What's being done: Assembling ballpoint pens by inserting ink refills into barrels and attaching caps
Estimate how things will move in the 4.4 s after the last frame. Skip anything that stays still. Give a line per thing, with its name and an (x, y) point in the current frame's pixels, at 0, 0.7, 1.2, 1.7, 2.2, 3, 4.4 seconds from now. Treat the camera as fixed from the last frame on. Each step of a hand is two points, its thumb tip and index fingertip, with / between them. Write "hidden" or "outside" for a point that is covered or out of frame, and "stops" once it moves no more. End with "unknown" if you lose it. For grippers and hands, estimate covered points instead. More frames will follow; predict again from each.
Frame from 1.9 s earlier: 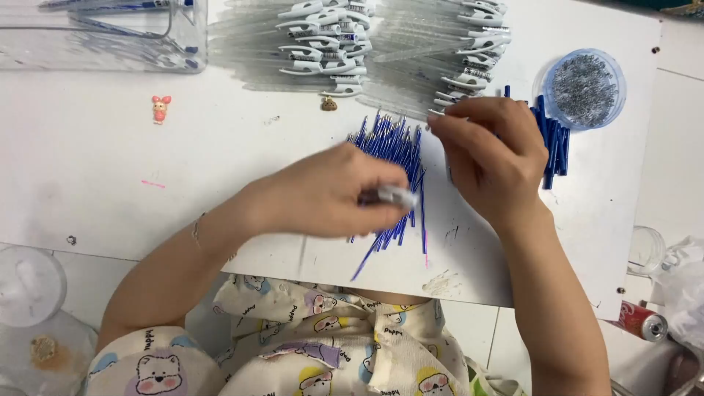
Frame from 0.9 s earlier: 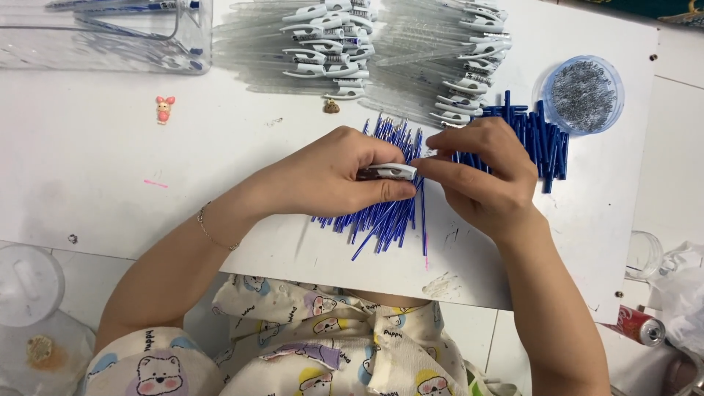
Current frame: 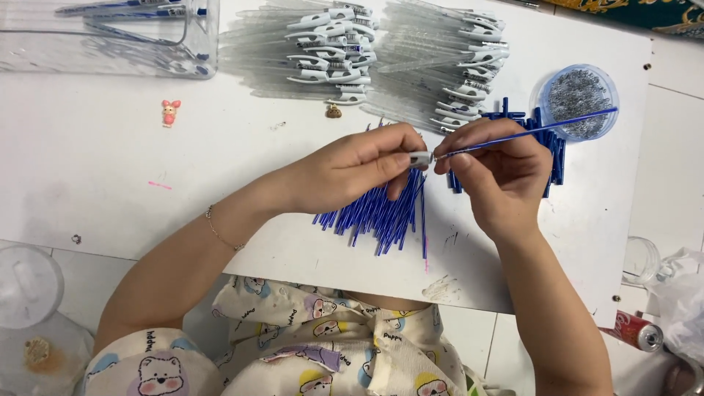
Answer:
clear pen barrel with white clip: (407, 161) (402, 156) (375, 159) (382, 129) (349, 115) (361, 130) hidden
thin blue ink refill: (526, 132) (447, 146) hidden hidden hidden hidden hidden
left hand: (402, 157)/(430, 172) (401, 154)/(417, 167) (394, 139)/(411, 159) (405, 137)/(430, 105) (402, 116)/(414, 109) (410, 134)/(415, 139) (218, 16)/(215, 1)
right hand: (451, 156)/(458, 150) (434, 154)/(450, 134) (446, 172)/(450, 162) (462, 153)/(463, 156) (467, 144)/(465, 136) (450, 156)/(449, 150) (443, 143)/(444, 142)

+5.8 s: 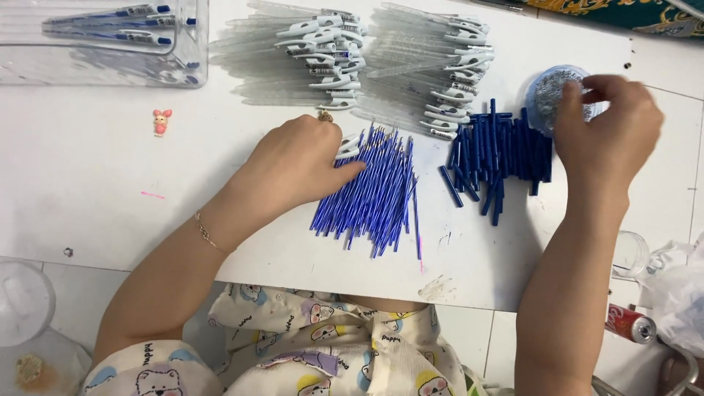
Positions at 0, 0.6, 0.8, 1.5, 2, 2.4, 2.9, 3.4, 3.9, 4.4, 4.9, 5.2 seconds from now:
clear pen barrel with white clip: (339, 147) (335, 141) (333, 129) (320, 116) (323, 123) (326, 123) (306, 128) (279, 134) stops
thin blue ink refill: hidden hidden hidden (302, 165) (305, 178) (330, 162) (326, 182) (342, 192) (354, 200) (374, 175) (391, 167) (415, 158)
small metal spring: hidden hidden hidden hidden hidden hidden hidden hidden (419, 164) (402, 139) (410, 125) (428, 117)
left hand: (360, 166)/(312, 170) (348, 144)/(323, 156) (350, 140)/(330, 149) (332, 134)/(317, 136) (339, 143)/(336, 143) (348, 143)/(344, 139) (329, 159)/(332, 154) (389, 160)/(389, 145) (400, 187)/(396, 167) (397, 162)/(382, 142) (408, 153)/(374, 137) (397, 131)/(371, 124)
right hand: (574, 89)/(576, 88) (564, 105)/(559, 98) (569, 105)/(563, 94) (566, 98)/(560, 89) (564, 99)/(558, 89) (565, 98)/(555, 84) (551, 104)/(542, 91) (490, 111)/(498, 99) (446, 154)/(477, 135) (385, 195)/(403, 158) (387, 173)/(391, 163) (412, 158)/(410, 156)

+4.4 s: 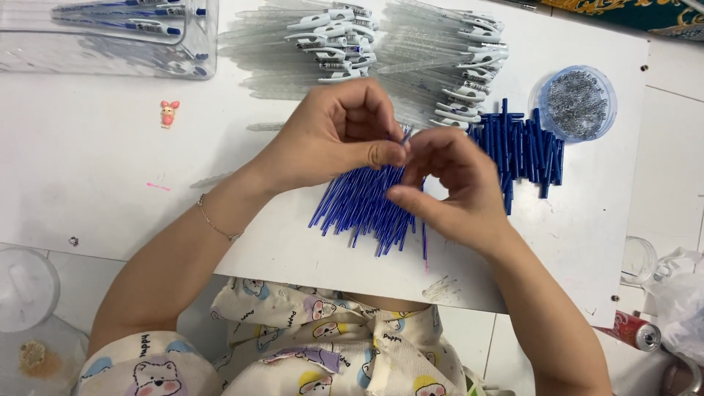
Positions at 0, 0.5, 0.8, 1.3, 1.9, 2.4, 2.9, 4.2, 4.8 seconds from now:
clear pen barrel with white clip: (284, 126) (284, 126) (284, 126) (284, 126) (333, 120) (357, 129) (382, 133) (367, 71) (373, 86)
thin blue ink refill: (380, 171) (397, 163) (420, 154) (452, 129) (465, 129) (461, 115) (447, 111) hidden hidden
short dark blue pen plunger: hidden hidden hidden hidden hidden hidden hidden (486, 109) (455, 112)
small metal spring: (408, 134) (416, 121) (436, 113) (481, 80) (420, 124) (419, 117) hidden hidden hidden
left hand: (403, 158)/(388, 137) (414, 149)/(380, 132) (404, 127)/(377, 118) (392, 162)/(382, 144) (315, 123)/(320, 123) (344, 131)/(344, 130) (365, 147)/(395, 118) (333, 64)/(389, 53) (367, 63)/(383, 78)
right hand: (390, 191)/(408, 154) (392, 169)/(397, 159) (418, 155)/(416, 152) (450, 137)/(443, 129) (450, 123)/(442, 120) (465, 113)/(445, 112) (455, 135)/(446, 129) (500, 120)/(502, 110) (484, 119)/(479, 115)

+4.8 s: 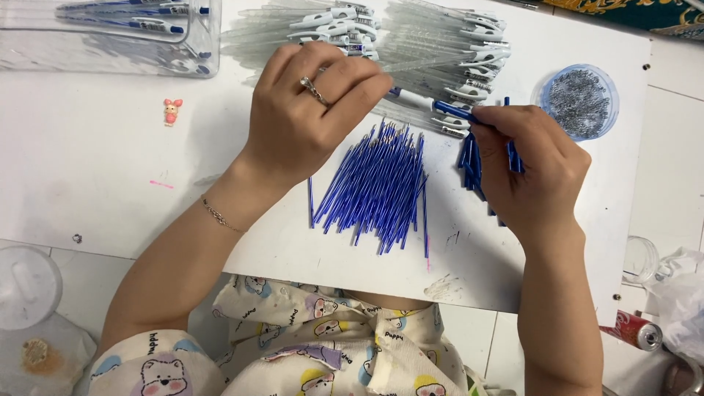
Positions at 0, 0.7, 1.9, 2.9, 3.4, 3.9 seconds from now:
clear pen barrel with white clip: (374, 86) (395, 121) hidden hidden hidden hidden
clear pen barrel with white clip: (230, 175) (230, 175) (230, 175) (322, 137) (332, 141) (379, 172)
short dark blue pen plunger: (456, 112) (454, 142) hidden hidden hidden hidden
left hand: (368, 63)/(384, 78) (401, 109)/(412, 115) (160, 6)/outside (325, 154)/(291, 160) (328, 152)/(305, 164) (394, 188)/(394, 180)
right hand: (485, 119)/(480, 115) (451, 141)/(459, 118) (567, 107)/(562, 99) (600, 106)/(591, 91) (595, 91)/(587, 73) (452, 157)/(471, 122)

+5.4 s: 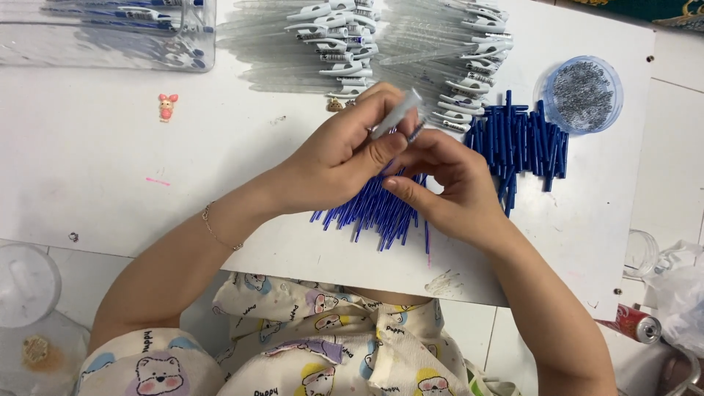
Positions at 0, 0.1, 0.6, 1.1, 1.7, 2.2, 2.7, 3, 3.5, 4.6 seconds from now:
clear pen barrel with white clip: (385, 126) (376, 119) (363, 108) (375, 103) (373, 92) (385, 104) (393, 114) (397, 116) (402, 128) (403, 133)
thin blue ink refill: (398, 154) (399, 145) (467, 103) (449, 99) hidden hidden hidden hidden hidden hidden
short dark blue pen plunger: hidden hidden hidden hidden hidden hidden (488, 104) (488, 109) (472, 122) (465, 119)
small metal spring: (417, 130) (411, 117) (429, 95) hidden hidden hidden hidden hidden hidden hidden
left hand: (403, 134)/(412, 138) (400, 124)/(404, 131) (386, 116)/(391, 103) (376, 105)/(382, 94) (383, 102)/(388, 84) (388, 110)/(394, 96) (388, 115)/(397, 105) (385, 117)/(393, 109) (388, 117)/(393, 121) (386, 125)/(390, 128)
right hand: (389, 186)/(392, 146) (390, 183)/(400, 139) (484, 101)/(471, 100) (513, 90)/(482, 94) (471, 155)/(478, 144) (471, 154)/(476, 154) (496, 119)/(493, 91) (491, 119)/(477, 90) (463, 130)/(475, 122) (465, 128)/(468, 114)

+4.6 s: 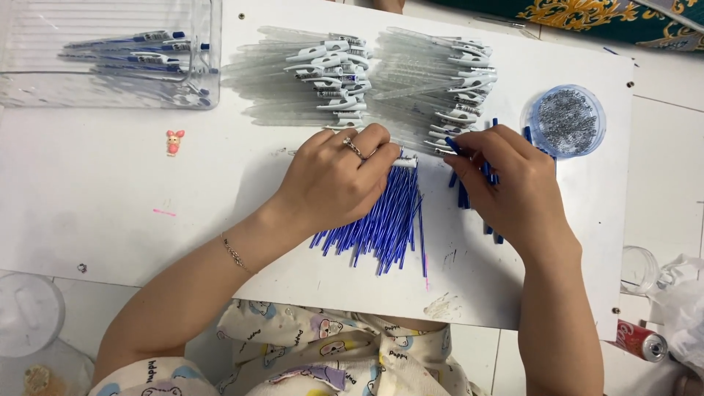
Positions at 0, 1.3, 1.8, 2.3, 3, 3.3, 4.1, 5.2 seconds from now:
clear pen barrel with white clip: (396, 162) (394, 151) (357, 140) (356, 145) (358, 150) (366, 155) stops
short dark blue pen plunger: (455, 146) (447, 144) (441, 154) (435, 160) (434, 159) (437, 168) (438, 162) (436, 170)
left hand: (380, 154)/(384, 157) (381, 145)/(388, 145) (380, 136)/(393, 138) (388, 140)/(405, 137) (393, 145)/(407, 139) (398, 154)/(415, 148) (399, 152)/(417, 139) (406, 156)/(421, 151)
right hand: (456, 155)/(458, 142) (460, 147)/(467, 146) (456, 154)/(464, 157) (442, 162)/(445, 159) (461, 153)/(448, 164) (427, 172)/(437, 160) (432, 161)/(434, 155) (429, 170)/(431, 171)

